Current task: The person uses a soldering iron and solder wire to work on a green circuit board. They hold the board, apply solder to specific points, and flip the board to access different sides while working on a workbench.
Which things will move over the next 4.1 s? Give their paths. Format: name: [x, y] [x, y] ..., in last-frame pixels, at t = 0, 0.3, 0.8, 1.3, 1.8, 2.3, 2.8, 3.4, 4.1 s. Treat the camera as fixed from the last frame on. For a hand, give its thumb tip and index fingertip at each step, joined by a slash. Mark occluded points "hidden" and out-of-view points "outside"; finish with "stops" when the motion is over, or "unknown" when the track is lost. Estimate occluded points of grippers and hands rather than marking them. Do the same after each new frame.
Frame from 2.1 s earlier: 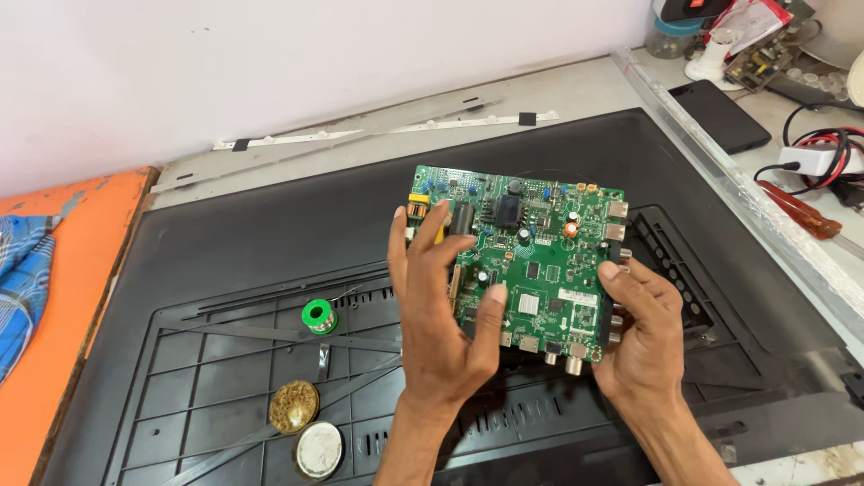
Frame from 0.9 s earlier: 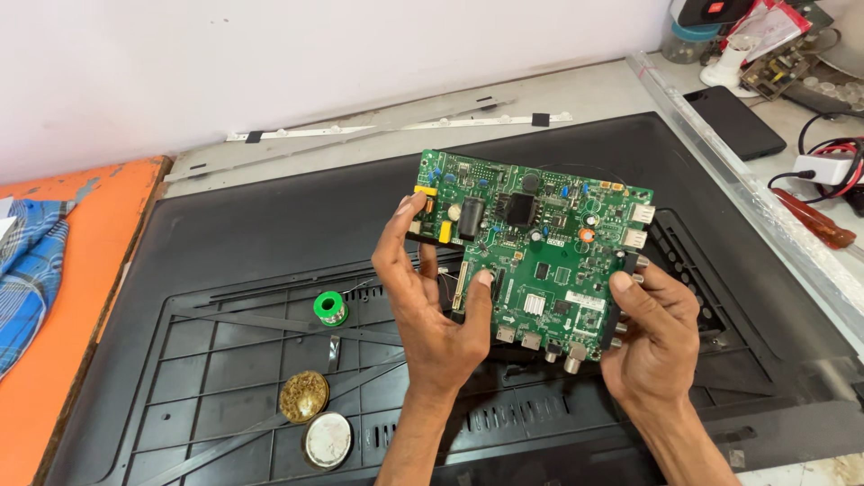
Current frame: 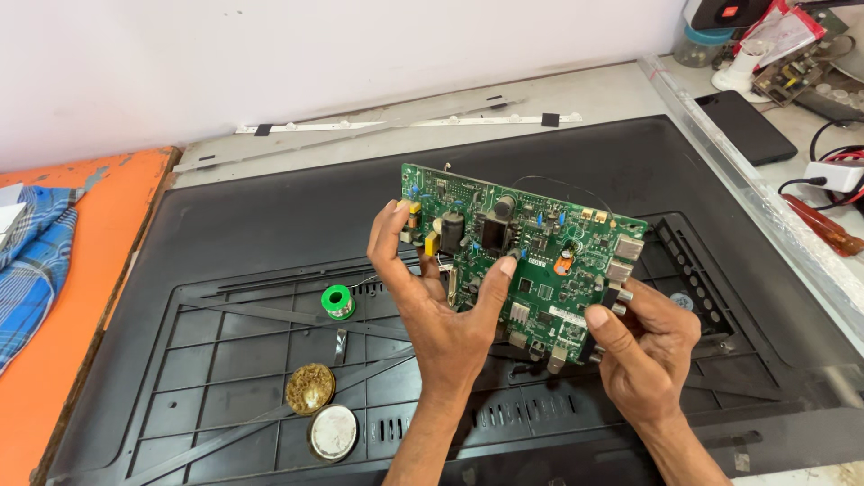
green circuit board: [524, 262] [521, 259] [534, 250] [526, 255] [528, 257] [536, 255] [541, 254] [548, 248] [556, 248]
left hand: [508, 264]/[408, 212] [502, 265]/[403, 213] [505, 271]/[406, 221] [492, 272]/[406, 212] [490, 271]/[404, 210] [472, 273]/[398, 205] [475, 277]/[404, 204] [467, 276]/[397, 205] [465, 276]/[400, 208]
right hand: [595, 312]/[586, 279] [598, 304]/[585, 269] [619, 283]/[596, 252] [617, 284]/[595, 253] [622, 284]/[596, 261] [640, 265]/[606, 256] [654, 262]/[618, 268] [661, 261]/[623, 260] [669, 263]/[634, 261]

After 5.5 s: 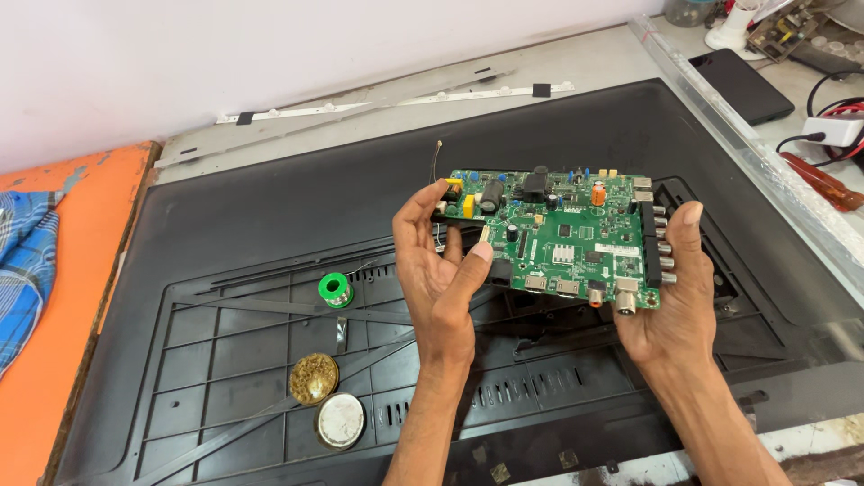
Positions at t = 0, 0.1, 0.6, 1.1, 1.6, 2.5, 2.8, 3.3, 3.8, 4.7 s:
green circuit board: [556, 232] [556, 232] [556, 231] [557, 231] [553, 234] [539, 252] [535, 249] [528, 245] [524, 245] [518, 222]
left hand: [486, 250]/[441, 188] [487, 251]/[442, 188] [486, 250]/[441, 189] [487, 249]/[442, 188] [486, 250]/[439, 187] [531, 240]/[445, 177] [520, 246]/[438, 174] [507, 251]/[431, 172] [503, 252]/[426, 171] [498, 245]/[409, 173]
right hand: [701, 214]/[633, 220] [702, 213]/[635, 220] [700, 213]/[640, 224] [702, 211]/[638, 213] [680, 224]/[630, 233] [618, 302]/[616, 258] [603, 310]/[609, 262] [598, 309]/[604, 271] [594, 304]/[601, 280] [605, 270]/[591, 261]

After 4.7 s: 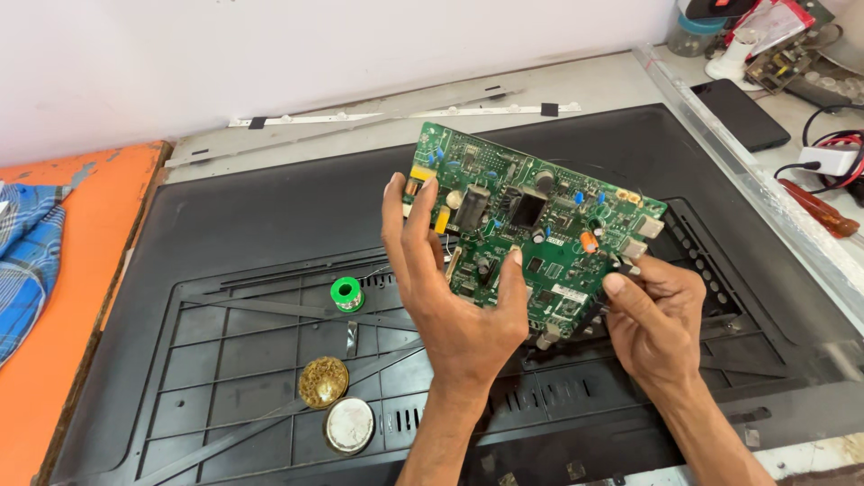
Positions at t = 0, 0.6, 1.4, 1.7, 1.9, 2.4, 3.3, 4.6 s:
green circuit board: [532, 232] [529, 237] [532, 231] [532, 230] [532, 233] [531, 234] [532, 236] [549, 241]
left hand: [513, 254]/[431, 181] [506, 255]/[441, 192] [478, 263]/[424, 196] [480, 264]/[427, 198] [481, 264]/[429, 196] [480, 264]/[428, 196] [480, 266]/[425, 201] [473, 264]/[428, 206]
right hand: [614, 282]/[599, 273] [613, 278]/[595, 248] [615, 265]/[594, 242] [617, 264]/[594, 242] [615, 265]/[595, 242] [615, 266]/[594, 241] [617, 264]/[594, 242] [653, 248]/[623, 225]

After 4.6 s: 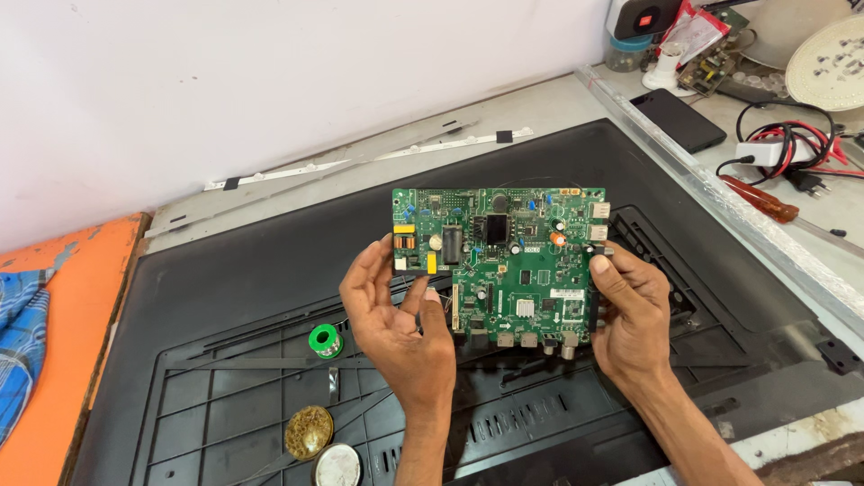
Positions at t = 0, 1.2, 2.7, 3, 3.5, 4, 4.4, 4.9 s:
green circuit board: [502, 265] [509, 265] [504, 273] [503, 274] [507, 274] [518, 255] [521, 269] [498, 281]
left hand: [433, 295]/[382, 246] [432, 289]/[381, 246] [497, 267]/[403, 239] [500, 270]/[407, 240] [501, 272]/[408, 239] [470, 277]/[447, 250] [514, 274]/[503, 263] [461, 288]/[478, 285]
right hand: [599, 259]/[571, 240] [609, 252]/[578, 235] [587, 273]/[576, 246] [588, 274]/[576, 245] [590, 273]/[578, 247] [610, 257]/[596, 231] [577, 301]/[586, 265] [482, 372]/[494, 317]

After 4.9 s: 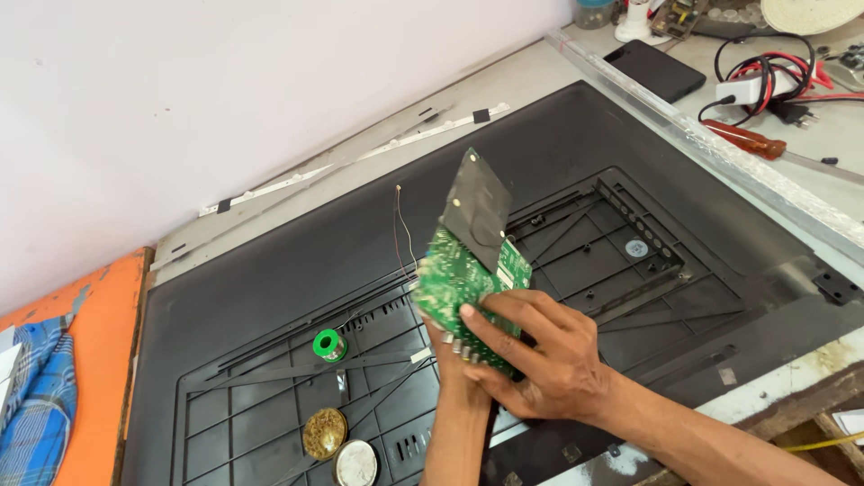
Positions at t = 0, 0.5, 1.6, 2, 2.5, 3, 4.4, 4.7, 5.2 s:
green circuit board: [475, 270] [486, 269] [492, 284] [479, 286] [468, 285] [467, 288] [461, 286] stops
left hand: [447, 280]/[462, 275] [456, 293]/[481, 291] [436, 275]/[451, 238] [432, 288]/[449, 255] [416, 287]/[436, 270] [415, 289]/[433, 275] stops
right hand: [463, 363]/[465, 309] [510, 276]/[525, 229] [506, 263]/[506, 248] [509, 249]/[507, 243] [483, 253]/[494, 252] [478, 246]/[481, 236] [469, 258]/[472, 252] stops

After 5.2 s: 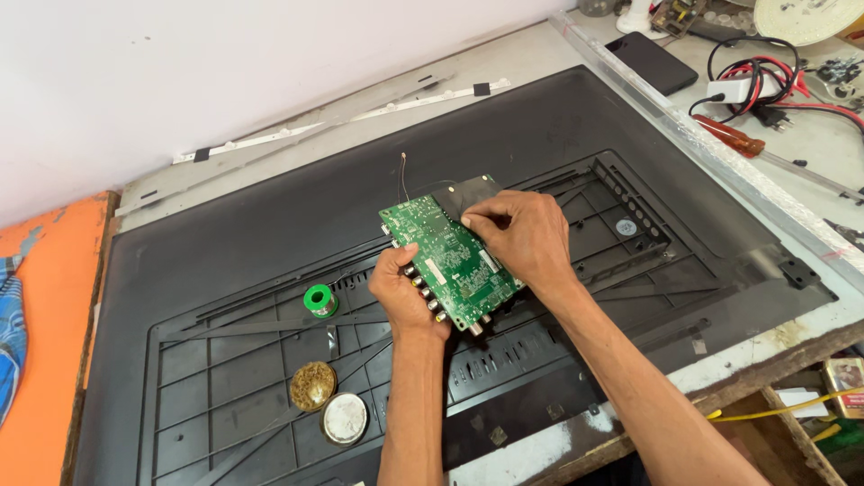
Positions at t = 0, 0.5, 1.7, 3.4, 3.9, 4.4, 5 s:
green circuit board: [456, 248] [456, 249] [460, 251] [457, 271] [463, 267] [462, 262] [460, 254]
yellow soldering iron: hidden hidden hidden outside outside [380, 311] [339, 291]
left hand: [407, 247]/[425, 234] [407, 247]/[425, 235] [433, 239]/[387, 200] [449, 234]/[398, 231] [447, 239]/[400, 238] [447, 234]/[402, 232] [435, 231]/[404, 245]
right hand: [467, 219]/[468, 215] [463, 219]/[467, 214] [487, 223]/[485, 221] outside unknown

